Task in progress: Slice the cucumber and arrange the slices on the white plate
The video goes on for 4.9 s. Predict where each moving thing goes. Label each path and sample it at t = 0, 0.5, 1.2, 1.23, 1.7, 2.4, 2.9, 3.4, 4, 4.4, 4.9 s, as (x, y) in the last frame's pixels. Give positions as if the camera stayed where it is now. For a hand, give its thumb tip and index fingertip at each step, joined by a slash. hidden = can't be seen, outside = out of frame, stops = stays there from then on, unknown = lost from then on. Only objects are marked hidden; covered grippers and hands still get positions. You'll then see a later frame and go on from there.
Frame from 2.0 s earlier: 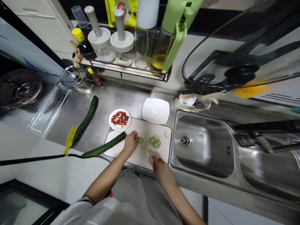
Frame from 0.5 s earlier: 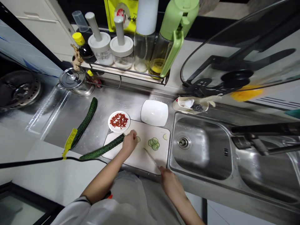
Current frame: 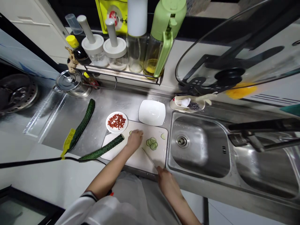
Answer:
kitchen knife: (151, 160) (153, 164) (152, 163) (152, 163) (150, 161) (146, 153) (145, 152) (149, 157) (150, 159) (151, 161) (151, 162)
cucumber slice: hidden hidden hidden hidden (138, 141) (137, 140) (137, 140) (137, 140) (133, 133) stops
left hand: (140, 136)/(142, 135) (155, 144)/(155, 142) (153, 142)/(154, 143) (153, 142)/(154, 143) (135, 140)/(136, 142) (134, 139)/(135, 140) (133, 139)/(135, 139) (134, 139)/(135, 139) (130, 133)/(131, 131) (149, 144)/(150, 143) (150, 145)/(152, 146)
right hand: (163, 176)/(157, 172) (162, 175)/(156, 172) (161, 175)/(156, 171) (161, 175)/(156, 171) (160, 174)/(156, 175) (155, 164)/(150, 159) (154, 163)/(149, 160) (161, 173)/(154, 167) stops

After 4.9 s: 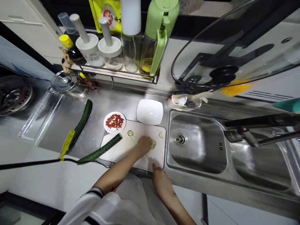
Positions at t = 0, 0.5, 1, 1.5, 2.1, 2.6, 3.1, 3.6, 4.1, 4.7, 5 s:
kitchen knife: (150, 161) (149, 162) (147, 155) (146, 154) (149, 160) stops
cucumber slice: hidden (142, 143) (138, 142) (139, 142) (139, 142) (131, 133) stops
left hand: (149, 144)/(151, 145) (140, 142)/(141, 141) (135, 141)/(137, 140) (135, 141)/(137, 139) (135, 140)/(137, 140) (130, 133)/(131, 129) (147, 140)/(147, 138) (147, 140)/(148, 140) (148, 140)/(148, 140) (148, 140)/(149, 139) (139, 142)/(142, 141)
right hand: (159, 173)/(153, 166) (161, 177)/(154, 171) (156, 167)/(151, 164) (155, 167)/(150, 163) (160, 176)/(154, 172) (161, 177)/(154, 172) (160, 176)/(153, 170) (160, 174)/(153, 168) (159, 173)/(153, 168) (160, 175)/(154, 170) (161, 175)/(156, 173)

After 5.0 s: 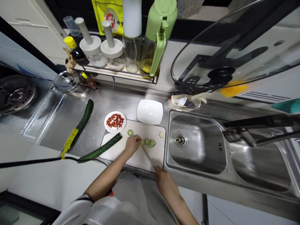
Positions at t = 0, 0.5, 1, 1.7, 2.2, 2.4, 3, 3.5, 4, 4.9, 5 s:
kitchen knife: (150, 160) (149, 155) (148, 154) (151, 159) (151, 159) (151, 159) (151, 160) (151, 160) (149, 156) (146, 154) (146, 154)
cucumber slice: (142, 142) (140, 143) (140, 142) (140, 142) (131, 131) stops
cucumber slice: (147, 141) (147, 141) (147, 141) (147, 141) (147, 141) (147, 141) (148, 142) (147, 142) (139, 143) stops
left hand: (139, 141)/(142, 140) (136, 141)/(139, 141) (137, 141)/(139, 140) (136, 140)/(138, 140) (129, 132)/(130, 129) (137, 136)/(139, 133) (145, 140)/(146, 140) (144, 141)/(145, 140) (136, 142)/(138, 141) stops
right hand: (161, 174)/(156, 172) (157, 166)/(152, 165) (157, 166)/(152, 164) (164, 175)/(156, 172) (163, 175)/(156, 172) (163, 175)/(156, 172) (163, 175)/(156, 170) (163, 176)/(156, 173) (158, 169)/(154, 167) (155, 166)/(150, 164) (155, 166)/(150, 163)

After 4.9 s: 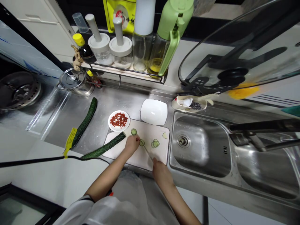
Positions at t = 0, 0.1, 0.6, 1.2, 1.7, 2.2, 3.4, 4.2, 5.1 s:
kitchen knife: (150, 154) (150, 154) (152, 159) (152, 160) (153, 161) (153, 163) hidden (149, 152) (153, 156)
cucumber slice: (142, 142) (142, 143) (142, 142) (134, 132) stops
left hand: (137, 141)/(140, 140) (137, 141)/(140, 140) (138, 141)/(141, 140) (131, 131)/(133, 130) (151, 142)/(152, 141) (155, 143)/(157, 143) (139, 139)/(140, 138) stops
right hand: (159, 167)/(154, 164) (159, 167)/(153, 164) (164, 176)/(157, 172) (164, 176)/(157, 172) (164, 175)/(157, 170) (164, 176)/(157, 169) unknown

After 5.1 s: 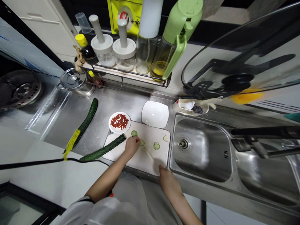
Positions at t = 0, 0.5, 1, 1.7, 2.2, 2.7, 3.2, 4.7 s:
cucumber slice: (142, 142) (135, 134) stops
cucumber slice: (157, 146) (157, 146) (157, 146) (158, 146) (159, 147) (152, 144) (145, 145) (144, 144)
left hand: (139, 141)/(140, 141) (132, 133)/(133, 131) (151, 143)/(153, 141) (157, 145)/(158, 145) (157, 146)/(158, 146) (152, 144)/(153, 144) (141, 144)/(143, 144) (140, 143)/(142, 144)

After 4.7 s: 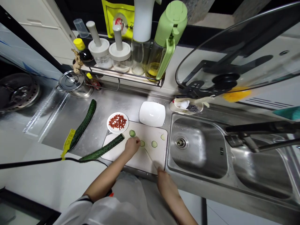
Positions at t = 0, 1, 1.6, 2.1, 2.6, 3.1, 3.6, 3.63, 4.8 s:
kitchen knife: (153, 161) (154, 163) (154, 164) (154, 163) (153, 160) (149, 154) (149, 154) (149, 154) (150, 160)
cucumber slice: (142, 143) (132, 133) (132, 133) (132, 133) (132, 133) (132, 133) (132, 133) (132, 133) hidden
cucumber slice: (154, 144) (154, 144) (156, 144) (155, 145) (143, 144) (142, 144) (142, 144) (142, 144) (133, 133)
left hand: (139, 142)/(140, 143) (152, 143)/(152, 141) (152, 143)/(153, 140) (152, 143)/(154, 143) (140, 143)/(142, 142) (139, 142)/(141, 142) (139, 141)/(141, 141) (139, 141)/(141, 141) (132, 134)/(133, 134)
right hand: (165, 177)/(158, 174) (164, 177)/(157, 173) (163, 176)/(157, 172) (163, 176)/(157, 172) (165, 175)/(158, 170) (160, 168)/(153, 163) (158, 168)/(152, 161) (158, 168)/(152, 161) (161, 178)/(154, 168)

